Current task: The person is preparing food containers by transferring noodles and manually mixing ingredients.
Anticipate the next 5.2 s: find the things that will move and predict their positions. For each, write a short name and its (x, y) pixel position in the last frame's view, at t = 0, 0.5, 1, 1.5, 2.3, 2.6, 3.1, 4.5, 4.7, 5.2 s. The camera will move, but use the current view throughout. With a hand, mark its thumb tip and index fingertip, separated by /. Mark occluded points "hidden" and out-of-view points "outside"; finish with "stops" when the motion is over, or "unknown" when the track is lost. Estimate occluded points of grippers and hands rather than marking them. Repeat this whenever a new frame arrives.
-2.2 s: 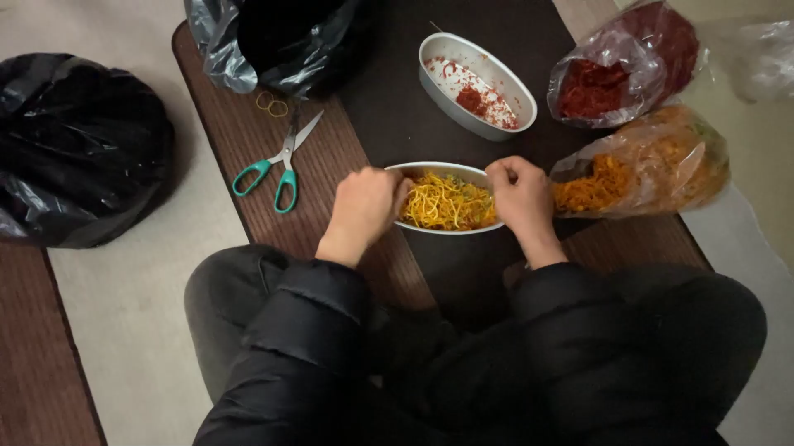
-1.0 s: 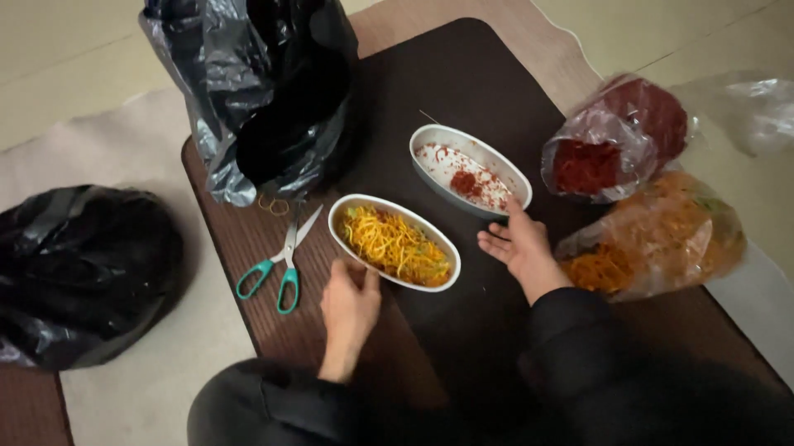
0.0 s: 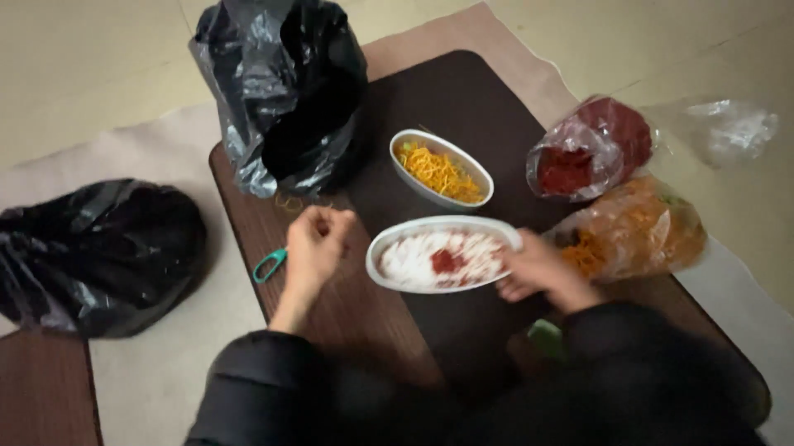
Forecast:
oval white container with red flecks: (444, 254) (422, 293) (415, 300) stops
clump of red shredded food: (444, 261) (417, 301) (417, 301) (421, 299) (444, 294) (433, 287) (427, 293) (446, 284) (444, 287) (439, 292)
left hand: (349, 215)/(343, 219) (412, 276)/(402, 285) (401, 287)/(392, 284) (406, 284)/(395, 297) (389, 274)/(421, 280) (401, 284)/(414, 281) (416, 300)/(422, 295) (409, 286)/(407, 286) (416, 290)/(415, 293) (409, 287)/(407, 290)
right hand: (499, 251)/(501, 246) (470, 282)/(470, 255) (436, 321)/(434, 308) (422, 308)/(425, 283) (459, 289)/(453, 282) (449, 290)/(441, 270) (428, 303)/(428, 275) (427, 283)/(428, 283) (430, 290)/(425, 283) (430, 294)/(428, 296)

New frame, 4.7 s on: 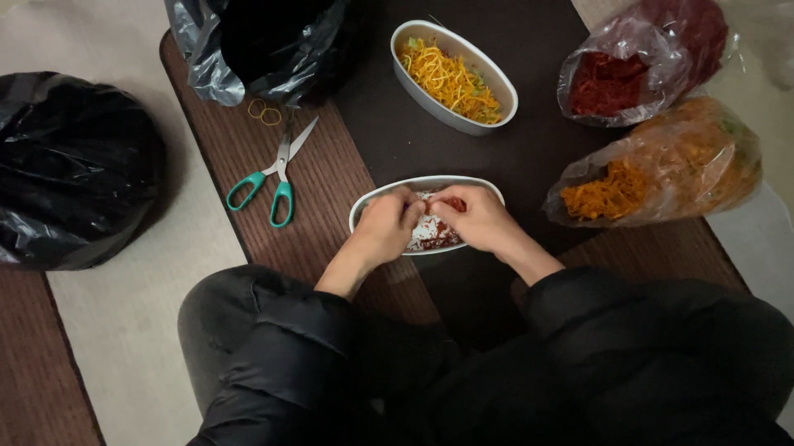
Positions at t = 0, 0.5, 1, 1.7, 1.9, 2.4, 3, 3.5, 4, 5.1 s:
clump of red shredded food: (450, 204) (445, 211) (448, 205) (447, 209) (446, 207) (443, 214) (449, 206) (447, 207) (448, 206) (466, 195)
right hand: (436, 208)/(431, 202) (435, 213)/(432, 215) (425, 209)/(427, 208) (434, 214)/(432, 209) (439, 206)/(433, 199) (428, 222)/(429, 217) (433, 217)/(434, 209) (435, 208)/(432, 207) (433, 212)/(428, 208) (455, 199)/(451, 195)

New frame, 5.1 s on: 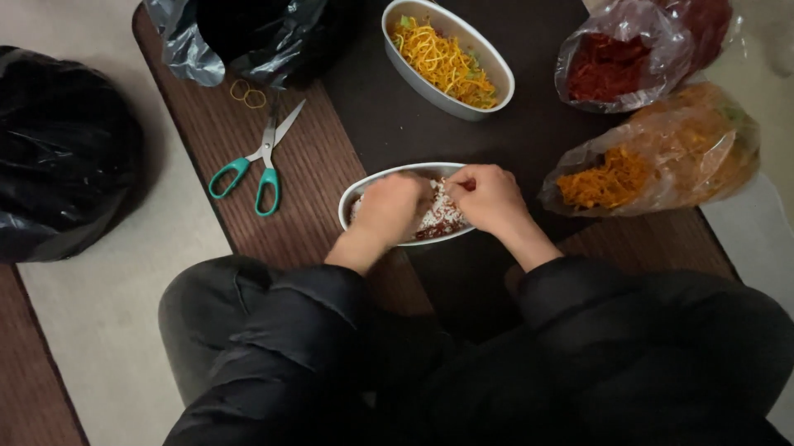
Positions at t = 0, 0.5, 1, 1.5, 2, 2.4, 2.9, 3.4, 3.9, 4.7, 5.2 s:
clump of red shredded food: (462, 186) (427, 208) (441, 197) (437, 196) (443, 193) (440, 195) (447, 192) (434, 198) (454, 192) (434, 209) (433, 209)
left hand: (418, 207)/(423, 206) (399, 207)/(403, 213) (406, 194)/(404, 200) (415, 198)/(414, 203) (406, 199)/(407, 196) (421, 209)/(414, 209) (415, 209)/(411, 215) (415, 214)/(414, 209) (397, 207)/(394, 209) (428, 212)/(430, 187) (413, 201)/(420, 196)
right hand: (450, 190)/(446, 185) (411, 218)/(407, 217) (429, 198)/(426, 196) (428, 203)/(427, 203) (434, 191)/(432, 190) (428, 193)/(428, 190) (448, 182)/(448, 186) (424, 201)/(422, 204) (451, 194)/(450, 192) (429, 194)/(423, 170) (429, 202)/(426, 170)

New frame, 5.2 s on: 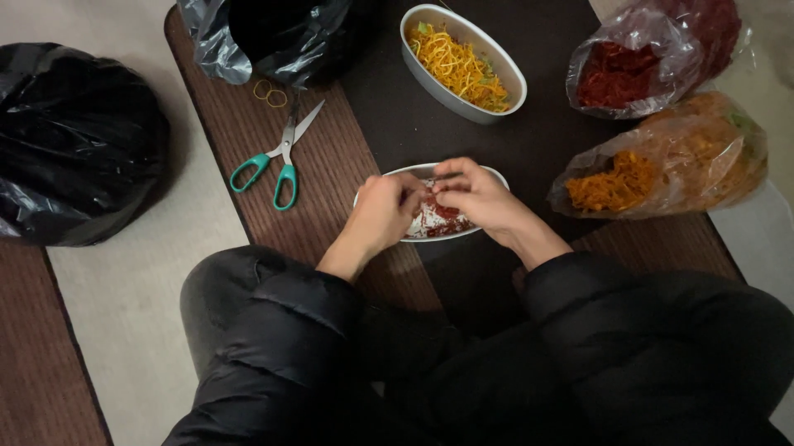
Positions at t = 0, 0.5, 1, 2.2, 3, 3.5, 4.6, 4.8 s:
clump of red shredded food: (442, 206) (438, 198) (456, 196) (449, 193) (442, 203) (446, 193) stops
left hand: (423, 197)/(429, 193) (420, 185)/(422, 188) (407, 181)/(410, 190) (427, 199)/(428, 194) (425, 203)/(417, 202) (421, 205)/(415, 200) (420, 195)/(418, 199) (425, 199)/(422, 197)
right hand: (438, 199)/(436, 169) (439, 178)/(428, 181) (459, 176)/(444, 182) (435, 201)/(433, 197) (437, 199)/(433, 199) (439, 197)/(431, 193) (431, 198)/(429, 190) (431, 196)/(430, 191)

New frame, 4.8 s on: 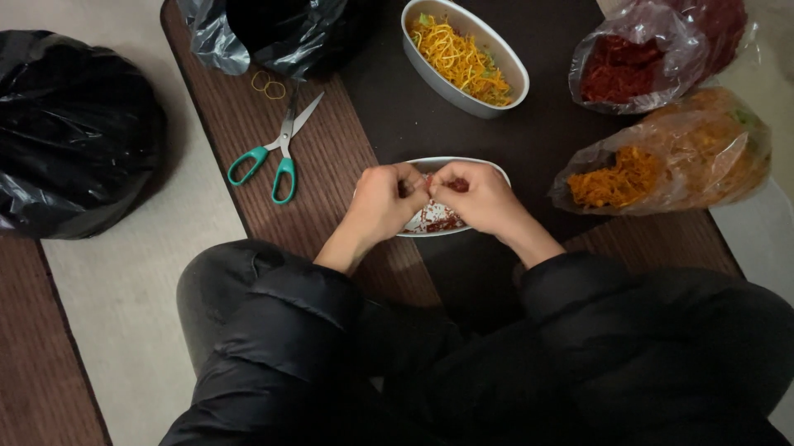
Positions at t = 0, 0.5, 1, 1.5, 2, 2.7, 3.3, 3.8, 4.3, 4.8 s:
clump of red shredded food: (449, 186) (446, 189) (452, 178) (441, 186) (427, 188) (443, 186) (441, 194) (448, 191) (448, 195) (434, 193)
left hand: (426, 194)/(423, 193) (431, 199)/(422, 195) (410, 180)/(412, 185) (425, 192)/(423, 191) (427, 199)/(419, 197) (414, 185)/(416, 189) (430, 204)/(421, 202) (416, 199)/(409, 200) (405, 200)/(406, 204) (424, 191)/(422, 192)
right hand: (432, 192)/(431, 187) (435, 194)/(430, 193) (444, 182)/(438, 181) (436, 189)/(434, 188) (426, 197)/(428, 198) (443, 181)/(440, 183) (428, 199)/(428, 197) (440, 196)/(443, 195) (445, 173)/(433, 178) (434, 169)/(430, 169)

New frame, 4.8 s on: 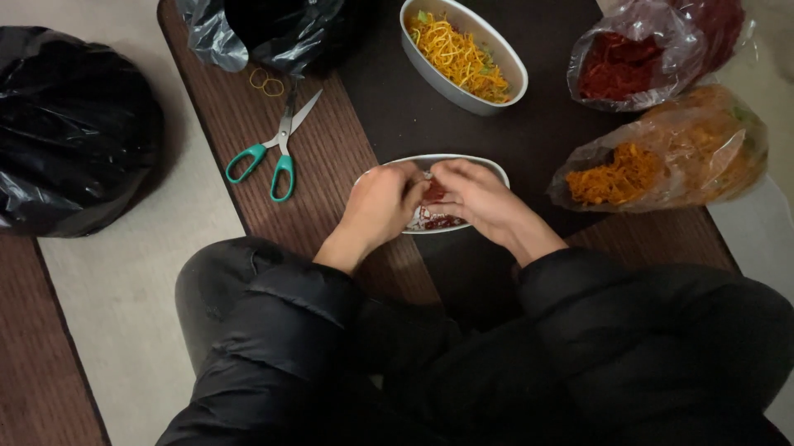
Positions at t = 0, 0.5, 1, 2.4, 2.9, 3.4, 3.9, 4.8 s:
left hand: (423, 189)/(421, 190) (419, 186)/(411, 189) (423, 190)/(421, 192) (407, 200)/(403, 199) (420, 194)/(420, 187) (415, 181)/(413, 187) (424, 184)/(422, 183) (405, 188)/(400, 193)
right hand: (434, 166)/(429, 167) (433, 172)/(424, 186) (437, 165)/(428, 189) (443, 196)/(439, 173) (432, 199)/(426, 180) (433, 190)/(425, 176) (433, 182)/(428, 189) (437, 184)/(439, 200)

